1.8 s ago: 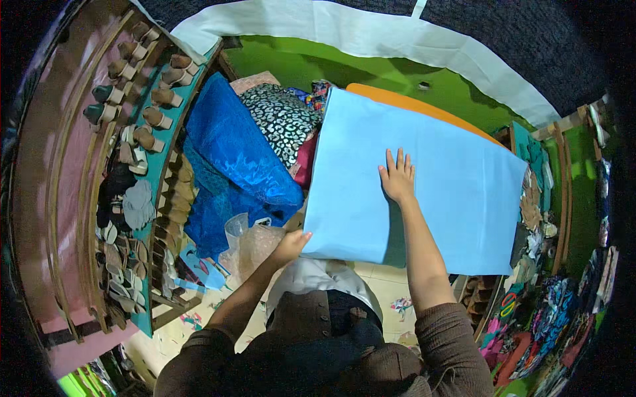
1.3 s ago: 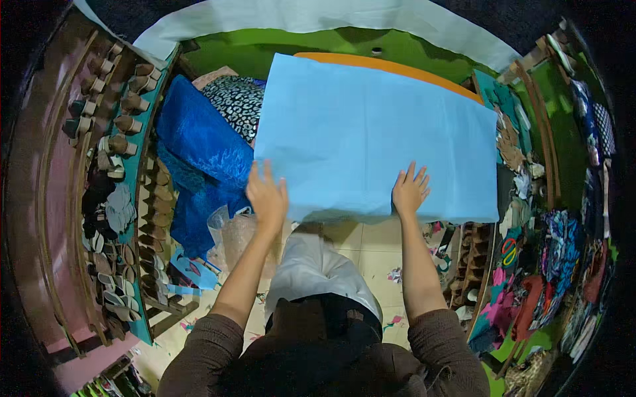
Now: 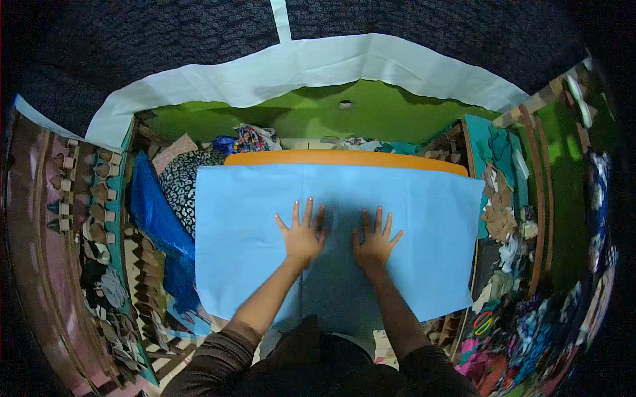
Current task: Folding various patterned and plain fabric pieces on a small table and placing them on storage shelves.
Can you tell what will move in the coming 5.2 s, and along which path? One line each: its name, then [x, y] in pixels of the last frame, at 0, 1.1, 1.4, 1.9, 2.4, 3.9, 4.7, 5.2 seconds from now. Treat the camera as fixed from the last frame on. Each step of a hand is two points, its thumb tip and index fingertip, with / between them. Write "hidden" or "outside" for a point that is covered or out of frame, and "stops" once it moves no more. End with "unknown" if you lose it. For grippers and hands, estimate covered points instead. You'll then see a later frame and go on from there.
light blue fabric with spotted lining: [338, 238] [347, 246] [346, 256] [349, 261] [352, 261] [371, 269] [351, 253] [347, 256]
left hand: [324, 229]/[322, 207] [314, 293]/[311, 274] [303, 309]/[298, 292] [319, 327]/[323, 305] [314, 320]/[318, 309] [237, 301]/[242, 292] [225, 256]/[224, 249] [225, 279]/[229, 269]
right hand: [356, 231]/[366, 210] [379, 249]/[384, 231] [389, 292]/[394, 276] [402, 321]/[408, 297] [407, 316]/[401, 309] [459, 292]/[458, 286] [475, 272]/[480, 258] [456, 291]/[457, 278]

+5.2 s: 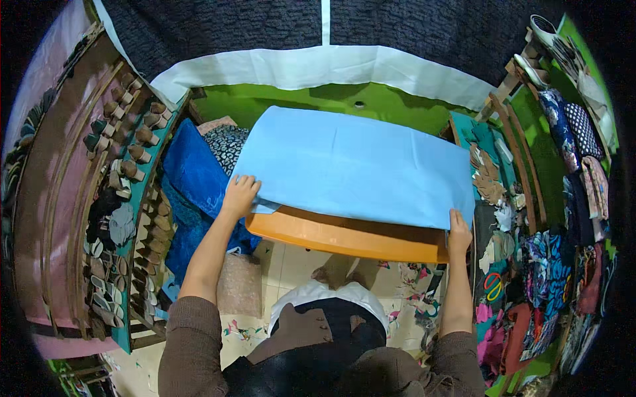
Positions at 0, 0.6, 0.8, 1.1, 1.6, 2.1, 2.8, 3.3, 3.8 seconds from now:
light blue fabric with spotted lining: [360, 169] [351, 155] [347, 173] [348, 181] [349, 184] [350, 185] [366, 188] [380, 187] [384, 182]
left hand: [250, 198]/[258, 186] [245, 151]/[250, 136] [239, 187]/[243, 173] [227, 222]/[232, 208] [257, 248]/[255, 218] [320, 242]/[324, 221] [379, 176]/[383, 161] [393, 131]/[382, 126] [404, 136]/[391, 133]
right hand: [457, 224]/[454, 208] [468, 216]/[467, 200] [451, 240]/[448, 224] [450, 248]/[449, 232] [443, 261]/[449, 240] [416, 243]/[433, 238] [397, 268]/[392, 270] [417, 294]/[416, 300] [418, 287]/[413, 285]

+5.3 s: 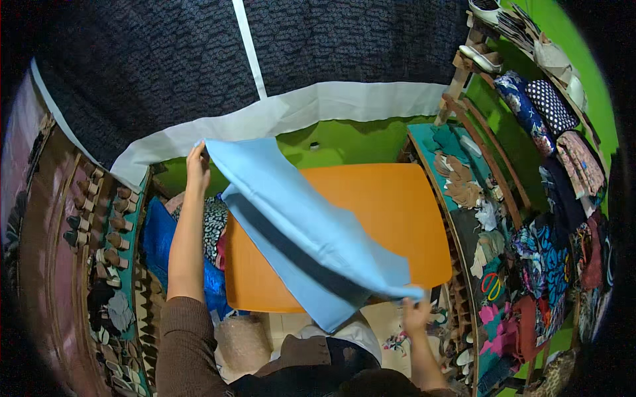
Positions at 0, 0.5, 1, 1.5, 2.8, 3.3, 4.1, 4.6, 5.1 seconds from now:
light blue fabric with spotted lining: [308, 226] [305, 243] [308, 244] [302, 247] [291, 232] [282, 228] [295, 246] [306, 251] [317, 252]
left hand: [206, 141]/[210, 142] [232, 207]/[228, 208] [273, 236]/[256, 226] [320, 292]/[301, 282] [236, 190]/[233, 191] [267, 217]/[257, 204] [302, 330]/[313, 311] [305, 334]/[305, 317] [326, 321]/[337, 309]
right hand: [401, 297]/[407, 287] [338, 339]/[338, 334] [344, 331]/[342, 328] [356, 256]/[353, 239] [283, 165]/[285, 162] [274, 204]/[266, 195] [389, 268]/[364, 265] [388, 267]/[375, 268] [406, 270]/[387, 261]

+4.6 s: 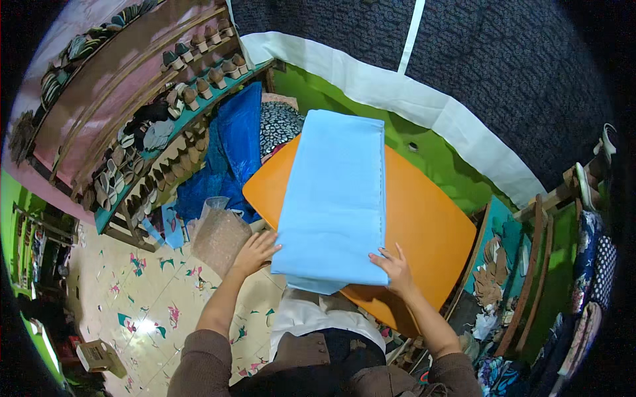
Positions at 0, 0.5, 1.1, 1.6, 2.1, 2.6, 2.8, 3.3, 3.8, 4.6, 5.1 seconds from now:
light blue fabric with spotted lining: [335, 198] [342, 209] [341, 206] [344, 197] [343, 185] [339, 183] [341, 182] [339, 177] [341, 177] [342, 181] [339, 185]
left hand: [271, 261]/[285, 248] [296, 267]/[313, 266] [289, 259]/[303, 250] [301, 162]/[290, 161] [294, 189]/[290, 182] [318, 153]/[321, 132] [315, 156]/[322, 148] [316, 150]/[318, 146] [297, 154]/[303, 149] [304, 151]/[299, 139] [324, 184]/[329, 167]
right hand: [381, 271]/[372, 261] [391, 291]/[385, 269] [385, 266]/[373, 257] [393, 194]/[393, 194] [390, 185]/[395, 178] [363, 168]/[371, 147] [356, 166]/[356, 155] [338, 154]/[335, 142] [327, 177]/[325, 166] [329, 172]/[334, 160] [372, 193]/[383, 180]

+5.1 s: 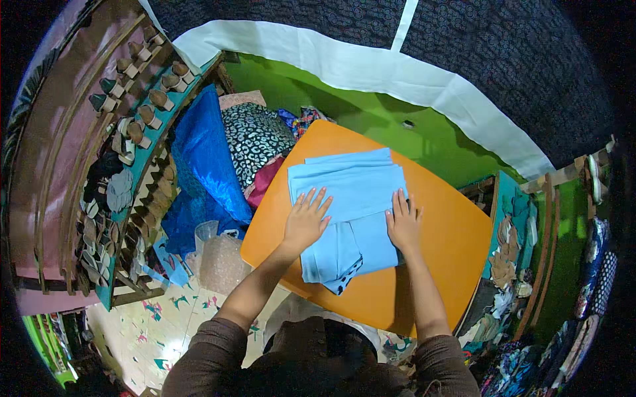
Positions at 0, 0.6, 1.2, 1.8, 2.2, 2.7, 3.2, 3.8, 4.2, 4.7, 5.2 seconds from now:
light blue fabric with spotted lining: [348, 214] [352, 214] [359, 243] [392, 274] [397, 236] [395, 240] [386, 255] [384, 254] [389, 257] [380, 257] [389, 304]
left hand: [332, 220]/[332, 198] [350, 267]/[355, 246] [347, 281]/[354, 266] [388, 246]/[379, 222] [354, 246]/[340, 224] [363, 241]/[342, 227] [344, 230]/[336, 232] [372, 211]/[373, 188] [351, 250]/[359, 228] [351, 240]/[338, 230] [362, 279]/[357, 258]
right hand: [386, 213]/[396, 195] [377, 265]/[370, 238] [403, 277]/[394, 267] [450, 224]/[447, 204] [429, 230]/[438, 216] [422, 258]/[437, 251] [415, 277]/[421, 276] [434, 251]/[449, 243] [408, 286]/[425, 276] [401, 281]/[406, 281] [404, 327]/[406, 320]

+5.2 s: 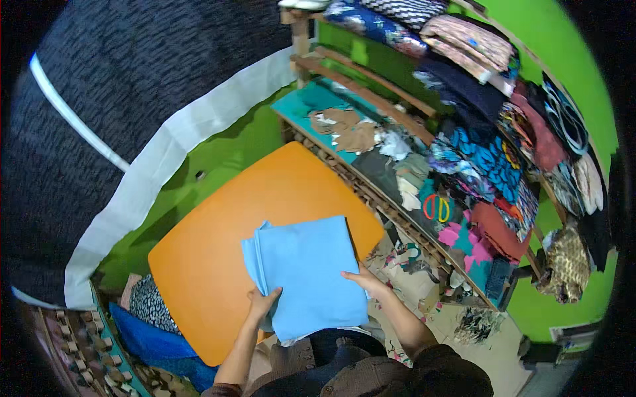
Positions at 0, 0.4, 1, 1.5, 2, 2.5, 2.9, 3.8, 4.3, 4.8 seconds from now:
light blue fabric with spotted lining: [306, 278] [368, 264] [362, 154] [387, 102] [388, 110] stops
left hand: [276, 290]/[262, 284] [335, 272]/[325, 266] [320, 132]/[310, 139] [371, 76]/[357, 70] [394, 114]/[392, 101] [389, 127]/[387, 113] [366, 190]/[358, 179] [258, 387]/[244, 388] outside [198, 390]/[194, 390]
right hand: [340, 271]/[343, 262] [398, 259]/[395, 251] [400, 164]/[410, 152] [425, 124]/[426, 132] [410, 114]/[421, 107] [395, 136]/[407, 127] [374, 209]/[375, 201] [260, 371]/[249, 360] outside/[213, 389] [202, 378]/[197, 369]

